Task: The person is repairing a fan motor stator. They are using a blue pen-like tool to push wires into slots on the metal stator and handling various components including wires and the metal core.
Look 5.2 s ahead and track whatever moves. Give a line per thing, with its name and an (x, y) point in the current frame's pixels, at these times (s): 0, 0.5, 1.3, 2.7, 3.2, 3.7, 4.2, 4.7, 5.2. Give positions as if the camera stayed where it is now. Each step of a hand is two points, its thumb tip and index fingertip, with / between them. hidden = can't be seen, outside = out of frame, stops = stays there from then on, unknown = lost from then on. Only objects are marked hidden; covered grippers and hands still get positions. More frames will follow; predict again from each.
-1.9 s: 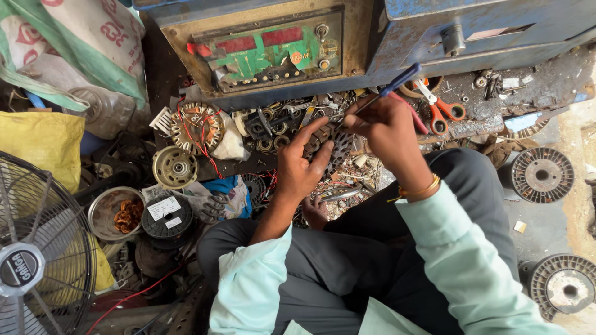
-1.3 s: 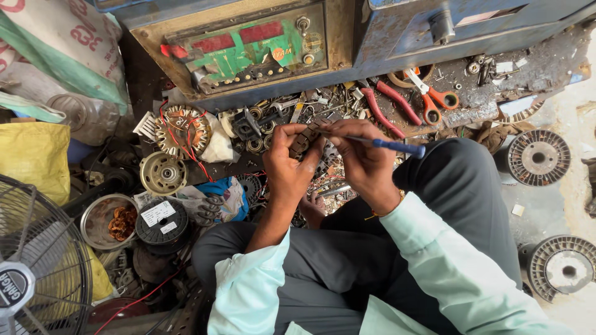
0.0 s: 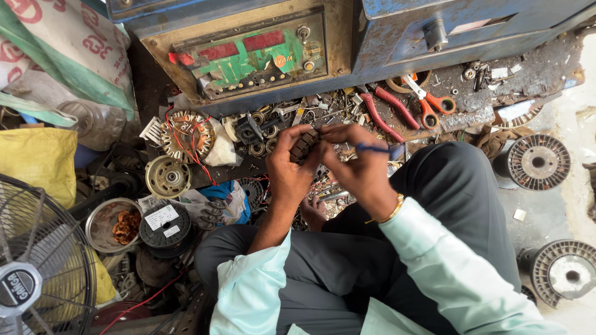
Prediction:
round slotted metal stator core: (310, 151) (312, 151) (312, 150) (311, 148) (312, 147) (308, 150) (315, 147) (309, 146) (324, 144)
blue-handled screwdriver: (359, 147) (369, 150) (364, 156) (366, 117) (338, 165) (352, 123) (389, 122) (344, 175) (383, 162)
right hand: (325, 145)/(333, 140) (330, 143)/(335, 136) (324, 147)/(332, 140) (328, 131)/(328, 130) (331, 161)/(320, 144) (321, 139)/(322, 135) (354, 124)/(344, 120) (319, 148)/(327, 145) (350, 148)/(355, 140)

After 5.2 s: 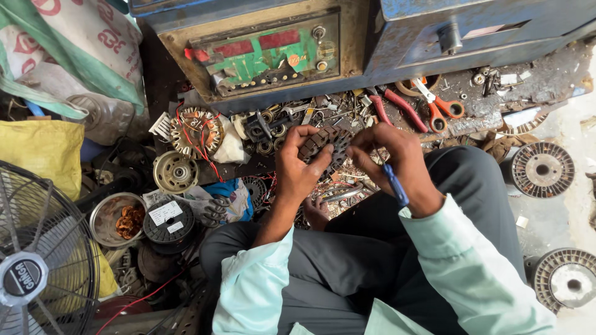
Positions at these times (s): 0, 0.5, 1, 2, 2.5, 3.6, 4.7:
blue-handled screwdriver: (386, 167) (412, 117) (385, 131) (384, 134) (360, 170) (377, 156) (378, 156)
left hand: (329, 149)/(318, 134) (322, 149)/(309, 117) (321, 150)/(310, 123) (324, 148)/(318, 124) stops
right hand: (353, 153)/(358, 145) (367, 125)/(357, 120) (345, 136)/(345, 127) (343, 140)/(346, 131) (336, 146)/(345, 146) stops

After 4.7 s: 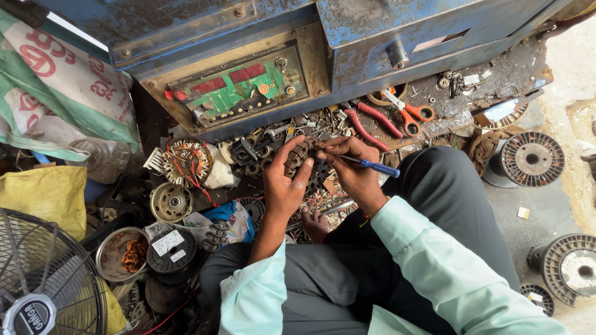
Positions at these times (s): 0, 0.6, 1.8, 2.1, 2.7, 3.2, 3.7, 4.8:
blue-handled screwdriver: (362, 163) (354, 158) (362, 134) (336, 158) (357, 155) (335, 175) (372, 131) (368, 135)
right hand: (321, 156)/(329, 153) (320, 150)/(325, 144) (323, 147)/(325, 139) (320, 153)/(312, 146) (330, 151)/(324, 143) (312, 164)/(311, 150) (348, 132)/(343, 136) (333, 145)/(334, 136)

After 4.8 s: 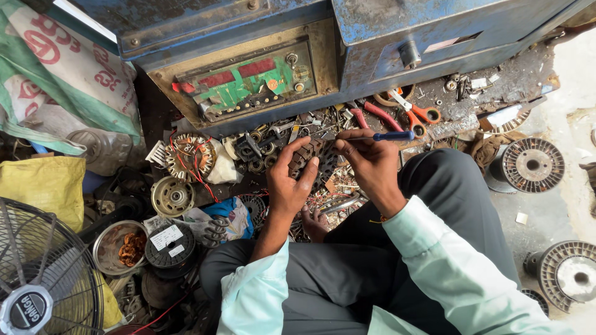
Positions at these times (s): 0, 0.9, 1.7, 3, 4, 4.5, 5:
round slotted metal stator core: (313, 161) (312, 163) (310, 165) (320, 147) (318, 156) (307, 162) (300, 158)
blue-handled screwdriver: (374, 137) (338, 161) (377, 150) (349, 145) (394, 136) (388, 132) (367, 134)
left hand: (315, 160)/(307, 140) (315, 161)/(307, 141) (302, 159)/(291, 142) (314, 158)/(301, 133) (301, 170)/(285, 143) (279, 153)/(276, 146) (265, 148)/(261, 142)
right hand: (339, 146)/(340, 137) (330, 150)/(342, 153) (352, 136)/(366, 140) (343, 136)/(352, 136) (360, 124)/(354, 113) (352, 126)/(345, 116) (335, 139)/(326, 131)

